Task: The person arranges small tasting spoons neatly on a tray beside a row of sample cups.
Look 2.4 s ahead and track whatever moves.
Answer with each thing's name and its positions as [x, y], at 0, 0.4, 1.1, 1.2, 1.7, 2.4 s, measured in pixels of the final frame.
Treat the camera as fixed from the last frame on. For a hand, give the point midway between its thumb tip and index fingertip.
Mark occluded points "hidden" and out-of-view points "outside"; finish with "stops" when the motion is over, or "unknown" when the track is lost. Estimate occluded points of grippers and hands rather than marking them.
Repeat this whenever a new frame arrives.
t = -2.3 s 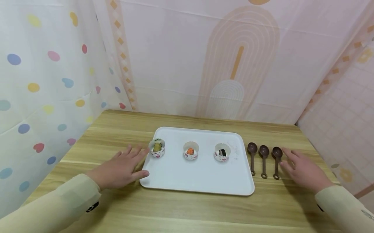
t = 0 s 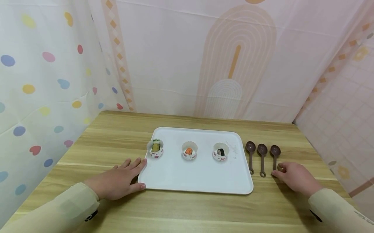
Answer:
brown plastic spoon: [275, 160] [274, 159] [272, 158] [272, 158] [276, 154] [261, 142]
right hand: [265, 170] [264, 170] [265, 173] [265, 173] [267, 173] [252, 163]

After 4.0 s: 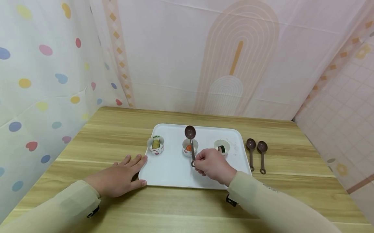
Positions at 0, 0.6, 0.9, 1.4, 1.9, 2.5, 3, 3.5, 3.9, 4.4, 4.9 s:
brown plastic spoon: [192, 144] [178, 150] [176, 153] stops
right hand: [187, 165] [175, 171] [172, 174] [172, 175] [172, 174] [172, 174] [171, 173] [188, 156] [217, 143] [237, 139] [245, 141]

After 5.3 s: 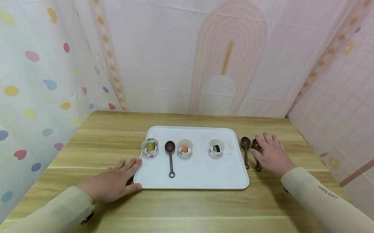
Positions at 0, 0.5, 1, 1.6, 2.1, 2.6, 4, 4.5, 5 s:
brown plastic spoon: [257, 150] [257, 150] [257, 150] [258, 153] [258, 153] [258, 154] [256, 143] [245, 138] [233, 138]
right hand: [243, 142] [245, 151] [246, 156] [248, 157] [248, 162] [248, 163] [246, 158] [236, 154] [224, 154]

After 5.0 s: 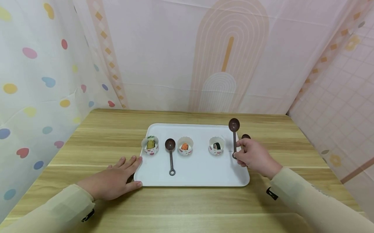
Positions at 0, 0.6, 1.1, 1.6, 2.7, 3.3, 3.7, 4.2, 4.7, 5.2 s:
brown plastic spoon: [234, 136] [226, 137] [218, 140] [210, 142] [203, 148] [202, 151] [202, 152] stops
right hand: [225, 152] [217, 153] [209, 155] [203, 157] [196, 163] [195, 164] [194, 165] [195, 168] stops

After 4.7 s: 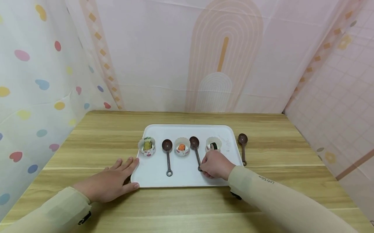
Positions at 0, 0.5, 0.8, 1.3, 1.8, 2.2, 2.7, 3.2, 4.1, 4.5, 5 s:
right hand: [194, 170] [194, 170] [194, 170] [206, 158] [229, 150] [235, 152] [235, 157] [236, 159] stops

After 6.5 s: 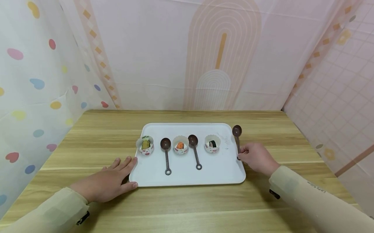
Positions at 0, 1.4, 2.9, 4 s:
brown plastic spoon: [238, 142] [227, 149] stops
right hand: [229, 156] [221, 164] stops

